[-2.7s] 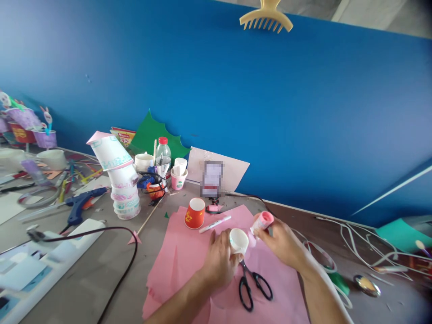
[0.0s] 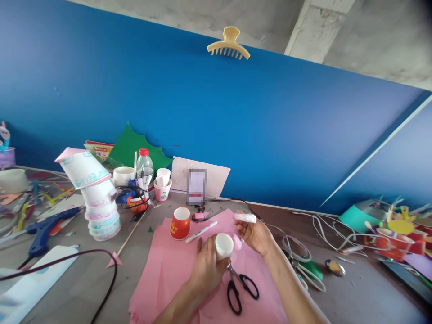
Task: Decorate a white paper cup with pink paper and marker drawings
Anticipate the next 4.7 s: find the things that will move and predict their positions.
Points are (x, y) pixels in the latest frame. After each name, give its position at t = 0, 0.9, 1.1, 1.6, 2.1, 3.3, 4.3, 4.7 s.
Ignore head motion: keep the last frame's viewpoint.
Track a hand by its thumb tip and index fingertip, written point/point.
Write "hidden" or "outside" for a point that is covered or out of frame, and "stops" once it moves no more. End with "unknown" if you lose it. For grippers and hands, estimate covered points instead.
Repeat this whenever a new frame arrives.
small pink paper cone: (238, 243) (238, 243) (238, 243) (238, 243) (238, 243) (226, 237) (220, 240) (219, 241)

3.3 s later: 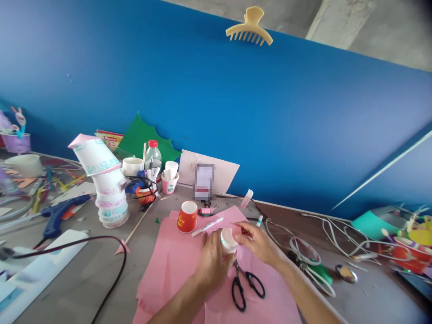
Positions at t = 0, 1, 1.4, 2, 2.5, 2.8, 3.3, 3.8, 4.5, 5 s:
white paper cup with teal drawings: (227, 243) (227, 244) (226, 245) (227, 248) (227, 246) (226, 247) (225, 246) (227, 248) (220, 235) (229, 228)
small pink paper cone: (234, 233) (228, 236) (227, 237) (230, 238) (228, 238) (228, 237) (228, 237) (230, 236) (214, 218) (230, 210)
left hand: (227, 253)/(228, 235) (225, 254)/(226, 232) (226, 252)/(227, 234) (228, 252)/(226, 234) (229, 252)/(229, 233) (228, 252)/(228, 233) (226, 252)/(227, 235) (228, 252)/(226, 232) (219, 227)/(221, 226) (210, 228)/(221, 223)
right hand: (233, 234)/(228, 226) (229, 244)/(224, 224) (229, 247)/(222, 225) (241, 229)/(236, 211) (227, 235)/(220, 226) (224, 238)/(219, 227) (225, 242)/(220, 225) (239, 230)/(234, 212) (233, 238)/(221, 227) (238, 228)/(224, 230)

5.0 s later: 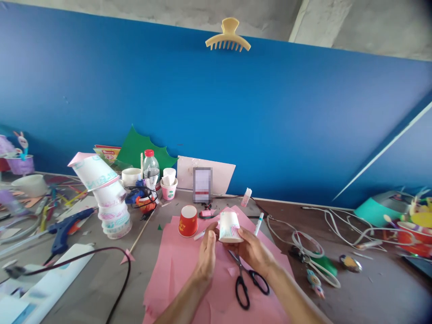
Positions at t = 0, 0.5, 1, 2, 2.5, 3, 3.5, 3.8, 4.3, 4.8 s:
white paper cup with teal drawings: (229, 229) (229, 243) (224, 249) (226, 248) (227, 248) (227, 247) (226, 249) (226, 249) (227, 246) (239, 235)
small pink paper cone: (228, 212) (219, 224) (215, 229) (218, 229) (219, 229) (220, 229) (219, 231) (218, 231) (220, 226) (240, 214)
left hand: (210, 230)/(221, 224) (201, 223)/(209, 214) (208, 223)/(216, 223) (212, 224)/(219, 226) (211, 225)/(219, 226) (212, 226)/(218, 227) (213, 224)/(219, 229) (216, 227)/(219, 229) (210, 222)/(216, 219) (211, 225)/(220, 221)
right hand: (237, 228)/(225, 231) (237, 238)/(226, 245) (230, 239)/(220, 248) (225, 237)/(219, 241) (225, 236)/(219, 241) (224, 236)/(219, 241) (225, 238)/(219, 243) (224, 237)/(219, 244) (226, 235)/(219, 240) (241, 232)/(231, 225)

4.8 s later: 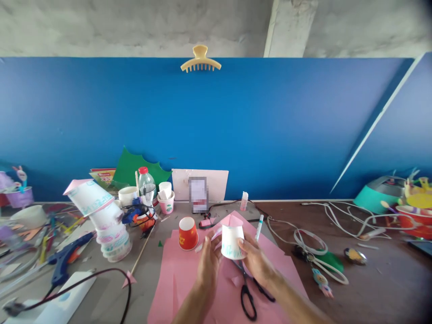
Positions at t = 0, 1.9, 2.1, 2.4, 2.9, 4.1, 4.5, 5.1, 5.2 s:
white paper cup with teal drawings: (233, 242) (122, 277) (114, 277) (106, 282) (114, 276) stops
small pink paper cone: (232, 221) (117, 261) (110, 262) (101, 270) (106, 266) stops
black-handled scissors: (249, 287) (249, 287) (249, 287) (249, 287) (249, 287) (252, 276) (259, 247) (279, 233) (281, 238)
pink paper sheet with curved cutouts: (259, 300) (259, 300) (259, 300) (259, 300) (259, 300) (259, 300) (259, 300) (260, 271) (263, 265)
right hand: (237, 239)/(228, 232) (130, 278)/(129, 261) (119, 280)/(120, 262) (114, 283)/(117, 261) (209, 236)/(205, 229) (260, 275)/(259, 271) (263, 250)/(267, 246) (280, 234)/(279, 233) (280, 236)/(275, 233)

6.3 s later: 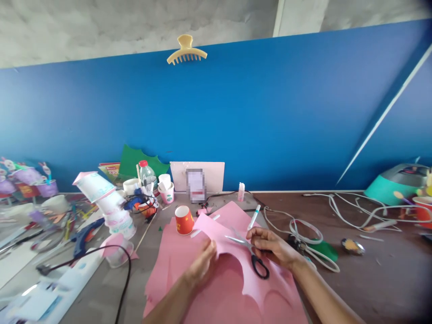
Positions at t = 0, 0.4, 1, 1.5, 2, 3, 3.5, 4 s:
black-handled scissors: (252, 251) (253, 249) (259, 255) (256, 254) (255, 254) (258, 220) (253, 250) (257, 264)
pink paper sheet with curved cutouts: (239, 255) (238, 256) (236, 250) (235, 251) (235, 249) (231, 228) stops
left hand: (218, 239)/(225, 238) (227, 241)/(230, 244) (225, 239)/(229, 237) (225, 239)/(225, 249) (225, 238)/(219, 253) (215, 234)/(220, 244) (217, 232)/(221, 244) (213, 229)/(207, 251)
right hand: (253, 243)/(249, 239) (256, 240)/(249, 237) (260, 246)/(254, 245) (256, 245)/(248, 242) (256, 245)/(246, 242) (264, 223)/(267, 219) (252, 239)/(253, 247) (254, 249)/(256, 258)

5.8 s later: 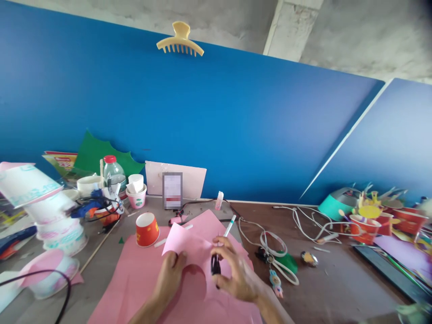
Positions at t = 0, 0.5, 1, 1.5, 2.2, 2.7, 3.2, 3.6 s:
black-handled scissors: (216, 262) (229, 236) (208, 228) stops
pink paper sheet with curved cutouts: (203, 251) (203, 264) (202, 268) (205, 274) (205, 290) stops
white and teal marker: (230, 225) (230, 225) (230, 225) (230, 228) (207, 244) (196, 264) (194, 260) (195, 258)
left hand: (187, 248)/(175, 265) (193, 254)/(181, 268) (190, 259)/(185, 267) (193, 258)/(184, 265) (194, 261)/(196, 251) (194, 254)/(193, 260) (186, 248)/(187, 249) (186, 247)/(184, 256)
right hand: (216, 279)/(209, 257) (231, 237)/(229, 226) (217, 231)/(213, 218) (228, 234)/(231, 223) (215, 256)/(211, 254) (208, 281)/(207, 288) (211, 276)/(212, 285) (212, 272)/(213, 281)

